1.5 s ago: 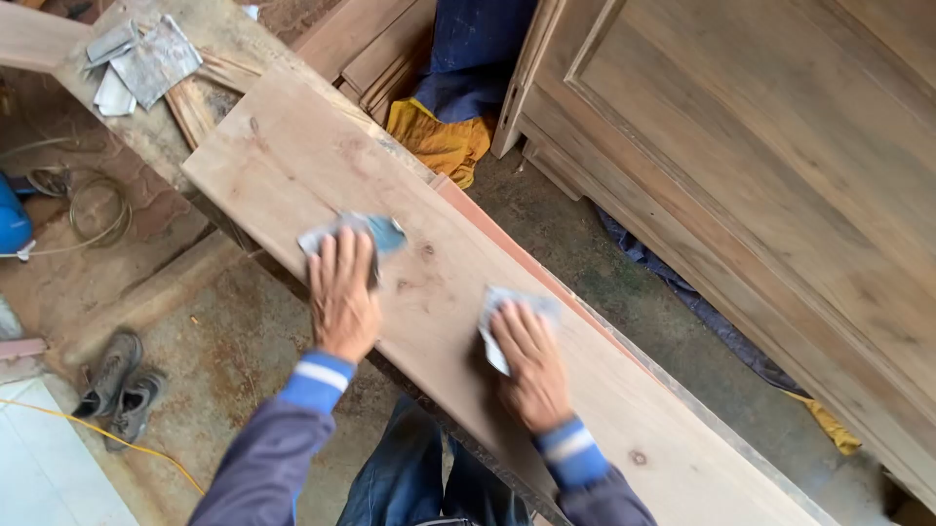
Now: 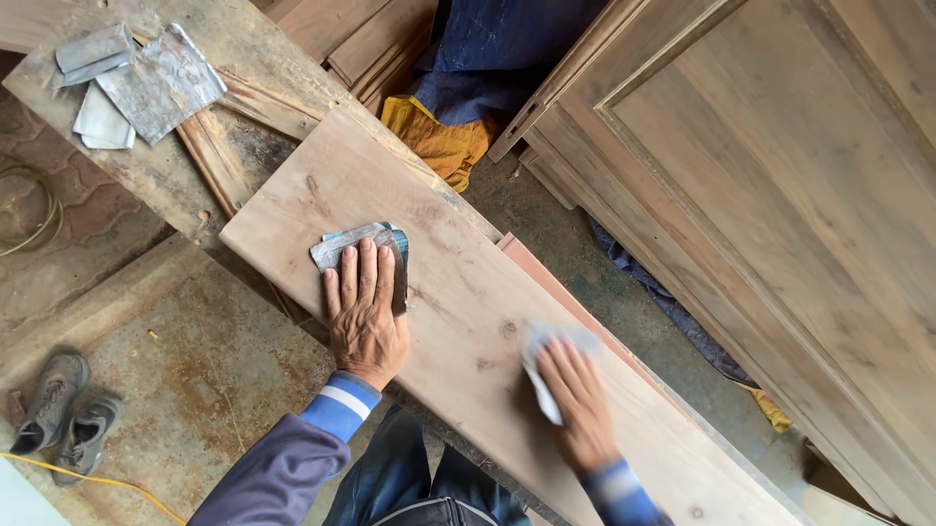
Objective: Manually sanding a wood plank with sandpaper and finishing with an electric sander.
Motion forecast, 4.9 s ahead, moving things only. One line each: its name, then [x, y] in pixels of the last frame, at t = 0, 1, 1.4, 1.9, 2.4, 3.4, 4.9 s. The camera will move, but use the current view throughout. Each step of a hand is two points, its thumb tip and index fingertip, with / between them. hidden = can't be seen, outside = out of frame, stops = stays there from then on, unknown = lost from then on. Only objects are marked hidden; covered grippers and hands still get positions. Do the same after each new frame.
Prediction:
crumpled blue-grey sandpaper: [366, 253] [367, 256] [372, 255] [368, 256] [366, 259] [366, 259] [609, 512]
folded light grey sandpaper: [556, 362] [595, 413] [629, 507] [572, 490] [488, 412] [446, 418] outside
left hand: [403, 299]/[383, 245] [404, 298]/[387, 251] [409, 302]/[392, 253] [407, 299]/[389, 254] [402, 296]/[384, 252] [401, 299]/[383, 253] outside/[617, 511]
right hand: [558, 393]/[541, 348] [590, 455]/[581, 403] [618, 525]/[609, 497] [572, 512]/[554, 479] [495, 447]/[470, 403] [447, 463]/[420, 425] outside

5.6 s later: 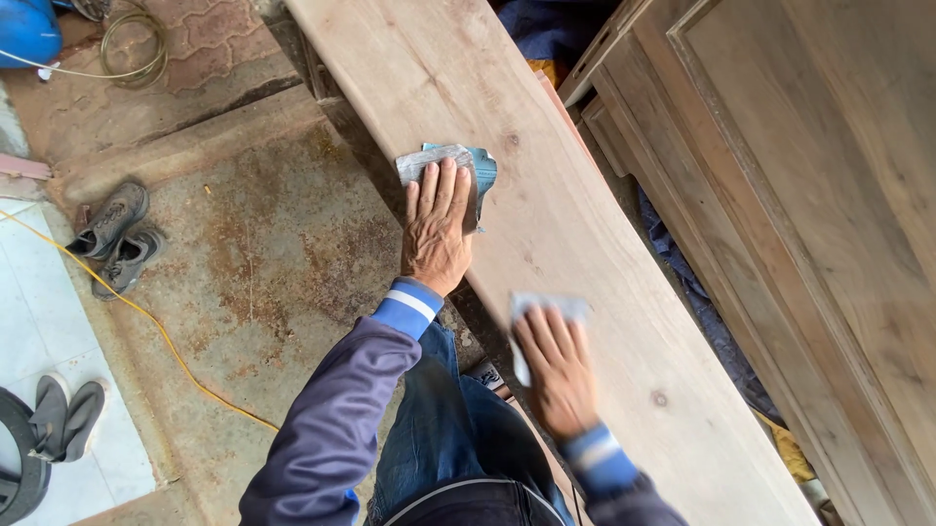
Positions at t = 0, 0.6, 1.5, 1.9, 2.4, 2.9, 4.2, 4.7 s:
crumpled blue-grey sandpaper: [450, 169] [447, 171] [605, 338] [566, 260] [581, 292] [363, 49] outside outside
folded light grey sandpaper: [544, 324] [504, 284] [724, 517] [611, 429] [547, 275] [474, 99] [538, 215] [430, 31]
left hand: [467, 220]/[461, 167] [465, 217]/[460, 167] [574, 373]/[621, 347] [542, 315]/[578, 262] [538, 324]/[582, 289] [357, 111]/[371, 46] outside outside
right hand: [525, 362]/[520, 315] [490, 315]/[476, 272] [680, 521]/[707, 505] [578, 453]/[599, 415] [611, 421]/[616, 389] [440, 140]/[456, 82] [498, 236]/[523, 192] [426, 69]/[410, 6]

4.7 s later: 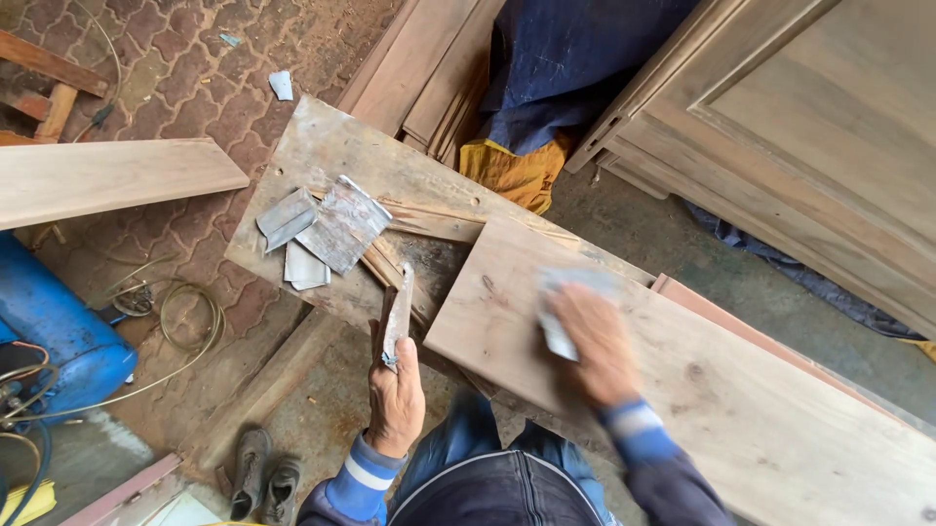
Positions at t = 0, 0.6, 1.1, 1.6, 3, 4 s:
crumpled blue-grey sandpaper: [398, 314] [392, 321] [398, 315] [429, 316] [542, 336] [466, 327]
folded light grey sandpaper: [573, 301] [485, 365] [457, 354] [519, 375] [696, 470] [786, 416]
left hand: [406, 341]/[397, 307] [395, 346]/[397, 317] [403, 345]/[410, 317] [439, 340]/[432, 316] [534, 385]/[554, 351] [467, 368]/[473, 327]
right hand: [581, 328]/[552, 295] [503, 398]/[461, 361] [478, 399]/[441, 363] [528, 422]/[504, 387] [690, 488]/[724, 465] [744, 415]/[773, 397]

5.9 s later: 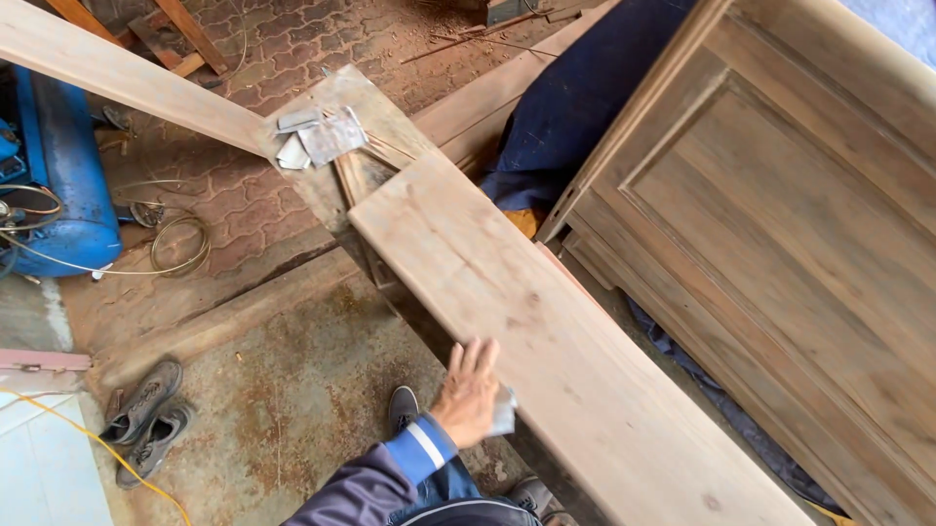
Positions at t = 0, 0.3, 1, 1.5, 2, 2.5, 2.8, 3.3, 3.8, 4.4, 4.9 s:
crumpled blue-grey sandpaper: hidden hidden hidden [505, 218] [430, 63] [492, 119] [577, 203] [546, 172] [443, 68] [515, 149] [580, 257]
folded light grey sandpaper: [500, 412] [424, 327] [458, 282] [494, 233] [446, 84] [506, 137] [587, 218] [558, 188] [463, 85] [534, 169] [596, 275]
teal electric sander: hidden [734, 436] [499, 260] [450, 194] [402, 108] [447, 156] [502, 218] [480, 201] [422, 119] [471, 196] [514, 284]
left hand: [502, 413]/[480, 379] [408, 314]/[403, 317] [486, 362]/[484, 365] [488, 219]/[497, 202] [421, 69]/[428, 83] [487, 124]/[484, 130] [566, 213]/[561, 209] [537, 184]/[532, 183] [438, 65]/[440, 87] [514, 154]/[509, 154] [575, 267]/[561, 263]

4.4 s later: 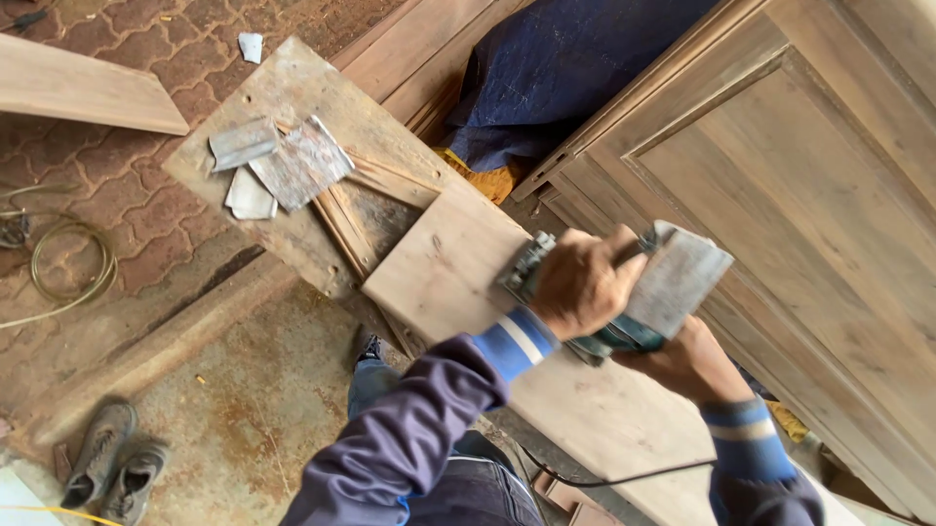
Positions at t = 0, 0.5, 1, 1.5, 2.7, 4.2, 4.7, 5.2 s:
crumpled blue-grey sandpaper: [641, 245] [744, 396] [544, 231] [467, 207] [603, 304] [478, 331] [725, 520] [620, 386]
folded light grey sandpaper: [677, 282] [775, 428] [586, 264] [507, 241] [643, 340] [522, 359] outside [654, 412]
teal electric sander: [585, 310] [640, 399] [518, 300] [459, 295] [557, 365] [471, 388] [611, 467] [543, 400]
left hand: [641, 253]/[629, 249] [736, 406]/[718, 399] [549, 240]/[540, 242] [467, 212]/[459, 216] [601, 309]/[593, 310] [482, 340]/[475, 339] [698, 525]/[684, 510] [610, 403]/[602, 389]
right hand: [618, 361]/[620, 315] [688, 466]/[696, 419] [550, 344]/[552, 299] [481, 332]/[484, 286] [580, 406]/[584, 370] [493, 425]/[515, 392] unknown

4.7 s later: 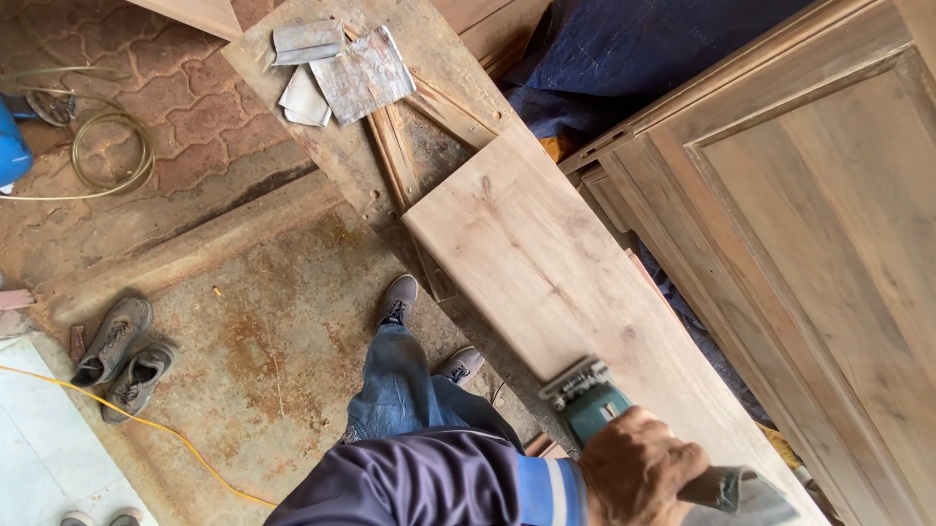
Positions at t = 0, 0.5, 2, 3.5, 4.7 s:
crumpled blue-grey sandpaper: [717, 488] [634, 336] [594, 89] [822, 363] [499, 104]
folded light grey sandpaper: [753, 506] [665, 365] [624, 123] [830, 396] [532, 136]
teal electric sander: [607, 424] [552, 341] [534, 180] [685, 358] [469, 197]
left hand: [687, 489]/[676, 473] [620, 353]/[615, 337] [584, 102]/[575, 98] [786, 373]/[782, 355] [502, 109]/[483, 112]

